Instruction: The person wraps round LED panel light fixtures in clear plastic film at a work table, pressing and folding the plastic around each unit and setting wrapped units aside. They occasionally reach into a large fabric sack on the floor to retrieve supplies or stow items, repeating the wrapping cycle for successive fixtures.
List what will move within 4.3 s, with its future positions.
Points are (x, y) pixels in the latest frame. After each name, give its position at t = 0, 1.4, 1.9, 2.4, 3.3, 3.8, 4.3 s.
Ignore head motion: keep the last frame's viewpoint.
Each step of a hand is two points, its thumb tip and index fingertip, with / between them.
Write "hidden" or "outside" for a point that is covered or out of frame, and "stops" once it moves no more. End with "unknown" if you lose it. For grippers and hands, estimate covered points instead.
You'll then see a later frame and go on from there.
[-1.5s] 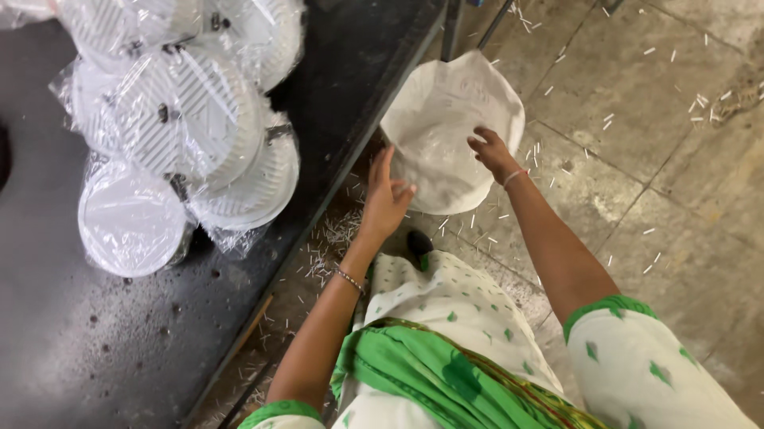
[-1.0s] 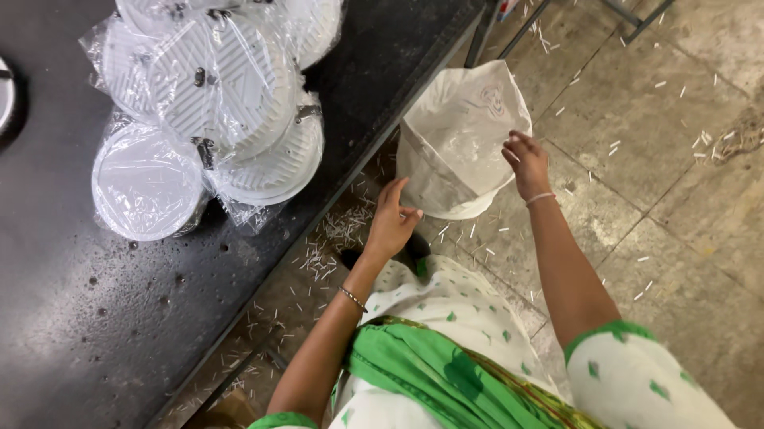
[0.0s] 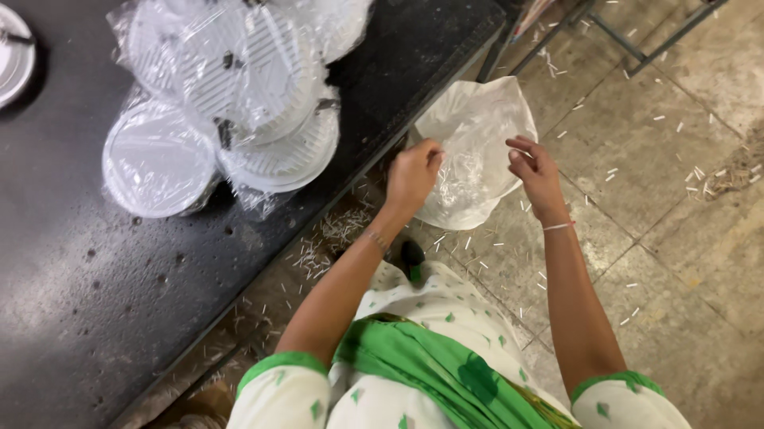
clear plastic bag: (475, 155) (69, 286) (7, 296) (86, 299) (84, 303) (94, 315) (94, 328)
left hand: (442, 155)/(438, 150) (64, 335)/outside (78, 317)/(46, 299) (82, 351)/(49, 343) (36, 366)/(46, 375) (75, 293)/(34, 289) (100, 293)/(54, 293)
right hand: (513, 150)/(513, 136) (104, 240)/(113, 237) (120, 298)/(94, 293) (60, 285)/(16, 261) (119, 288)/(79, 251) (180, 316)/(116, 286) outside

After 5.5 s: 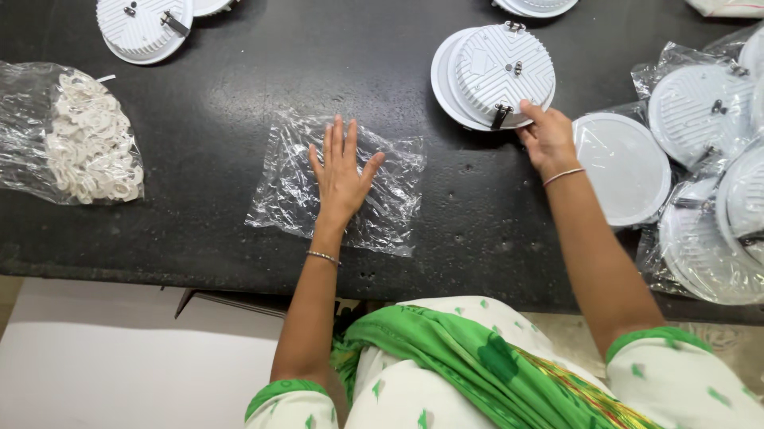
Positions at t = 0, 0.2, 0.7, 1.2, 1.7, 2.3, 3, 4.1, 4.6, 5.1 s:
clear plastic bag: (338, 182) (335, 205) (318, 233) (334, 185) (349, 158) (350, 163) (379, 150) (339, 200) (389, 195) (391, 186)
round white LED panel light: (504, 72) (518, 68) (529, 69) (541, 153) (503, 215) (488, 220) (456, 226) (396, 209) (382, 195) (380, 186)
left hand: (382, 154)/(351, 120) (416, 182)/(370, 138) (418, 253)/(377, 225) (395, 180)/(391, 176) (423, 177)/(429, 128) (428, 163)/(425, 165) (470, 158)/(471, 157) (401, 201)/(372, 178) (484, 172)/(474, 175) (397, 284)/(379, 199)
right hand: (525, 100)/(526, 97) (531, 95)/(552, 95) (553, 86)/(568, 85) (604, 142)/(589, 125) (535, 208)/(537, 187) (527, 208)/(518, 192) (491, 212)/(482, 203) (447, 191)/(435, 190) (454, 184)/(443, 183) (439, 184)/(432, 183)

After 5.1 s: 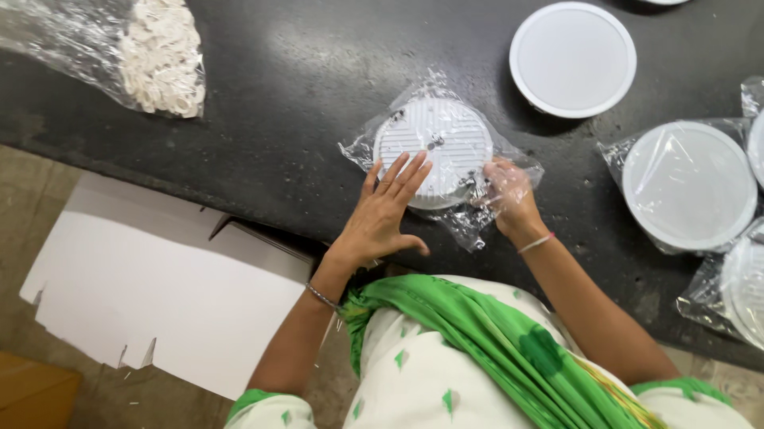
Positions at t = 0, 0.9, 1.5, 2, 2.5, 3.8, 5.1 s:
white woven sack: (650, 373) (650, 373) (650, 373) (650, 373) (650, 373) (650, 373) (733, 405)
clear plastic bag: (439, 157) (479, 193) (489, 226) (499, 235) (490, 238) (692, 176) (687, 188)
round white LED panel light: (434, 151) (481, 230) (482, 241) (494, 250) (486, 253) (693, 181) (687, 192)
left hand: (426, 256)/(427, 167) (400, 146)/(449, 162) (484, 197)/(475, 185) (487, 205)/(485, 181) (485, 217)/(489, 161) (506, 83)/(488, 64) (704, 204)/(719, 189)
right hand: (487, 167)/(479, 164) (518, 178)/(500, 179) (504, 214)/(491, 198) (492, 196)/(483, 197) (492, 197)/(484, 208) (647, 248)/(662, 230) (619, 362)/(666, 364)

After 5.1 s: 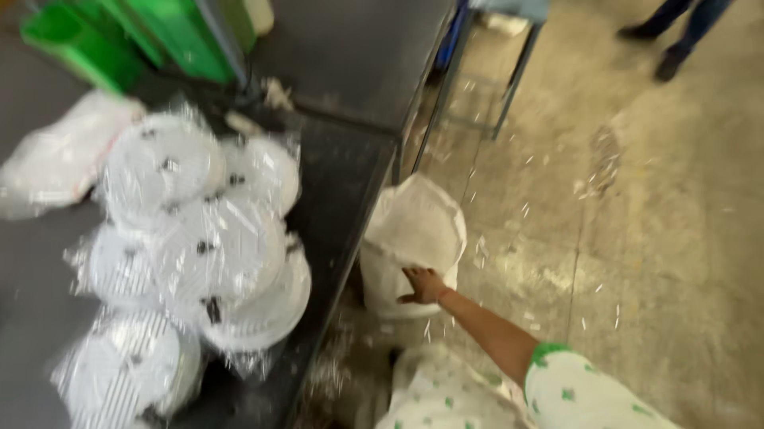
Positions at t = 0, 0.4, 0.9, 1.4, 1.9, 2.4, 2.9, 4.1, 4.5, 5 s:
white woven sack: (412, 244) (418, 233) (438, 284) (489, 281) (486, 261) (409, 242) (397, 275) hidden hidden hidden
clear plastic bag: hidden hidden hidden hidden hidden (415, 238) (432, 180) outside outside outside
left hand: (129, 388)/(110, 383) (399, 361)/(398, 344) (398, 307)/(385, 293) (434, 326)/(428, 282) (417, 289)/(409, 248) (399, 300)/(373, 269) (405, 244)/(368, 226) outside outside outside
right hand: (396, 302)/(399, 261) (411, 283)/(411, 260) (461, 357)/(452, 348) (456, 313)/(462, 313) (454, 290)/(466, 285) (439, 266)/(450, 258) (453, 238)/(465, 238) outside outside outside

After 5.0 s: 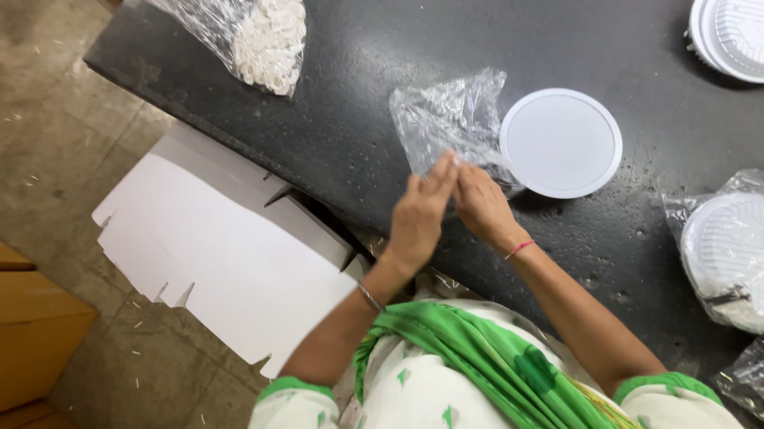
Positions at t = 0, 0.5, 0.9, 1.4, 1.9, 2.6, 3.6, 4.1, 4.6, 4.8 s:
round white LED panel light: (560, 143) (560, 143) (560, 143) (560, 143) (560, 143) (557, 141) (525, 204) (495, 200) (454, 153) (437, 130)
clear plastic bag: (451, 125) (453, 180) (428, 162) (399, 154) (405, 165) (401, 159) (427, 149) (425, 143) (424, 128) (434, 129)
left hand: (435, 198)/(454, 161) (416, 206)/(396, 184) (339, 139)/(344, 145) (302, 143)/(298, 127) (403, 130)/(395, 98) (460, 198)/(437, 149) (503, 173)/(495, 148) (509, 183)/(506, 157) (498, 158)/(500, 137) (514, 169)/(516, 142)
right hand: (449, 187)/(450, 176) (422, 142)/(425, 101) (410, 138)/(416, 92) (435, 176)/(441, 139) (467, 222)/(484, 183) (520, 201)/(529, 174) (565, 249)/(563, 224) (532, 240)/(526, 216) (490, 188)/(483, 170) (482, 149)/(474, 157)

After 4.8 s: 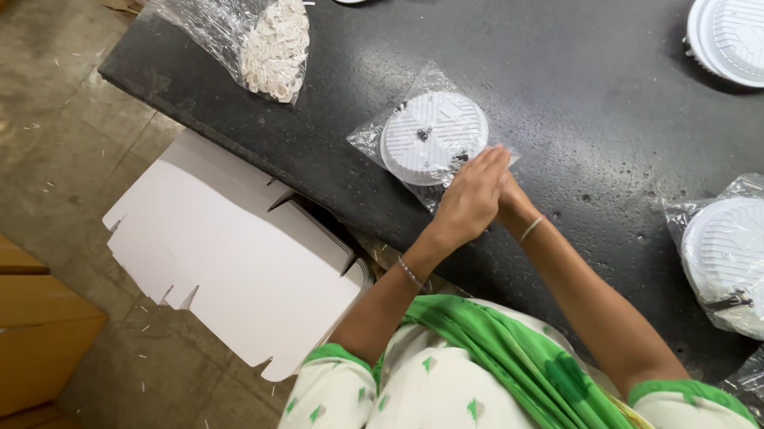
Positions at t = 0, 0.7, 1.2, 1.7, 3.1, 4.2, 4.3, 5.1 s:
round white LED panel light: (434, 138) (436, 136) (508, 247) (505, 258) (506, 273) (730, 243) outside outside
clear plastic bag: (430, 137) (437, 138) (509, 217) (509, 239) (510, 262) (727, 233) outside outside
left hand: (505, 175)/(508, 149) (455, 166)/(465, 166) (485, 181)/(492, 184) (506, 208)/(507, 201) (512, 230)/(520, 223) (515, 191)/(519, 158) (530, 196)/(536, 165) (604, 320)/(619, 320)
right hand: (478, 156)/(470, 164) (503, 174)/(492, 165) (552, 205)/(532, 197) (530, 232)/(512, 214) (520, 224)/(513, 231) (722, 306)/(720, 287) (741, 307)/(747, 295) outside

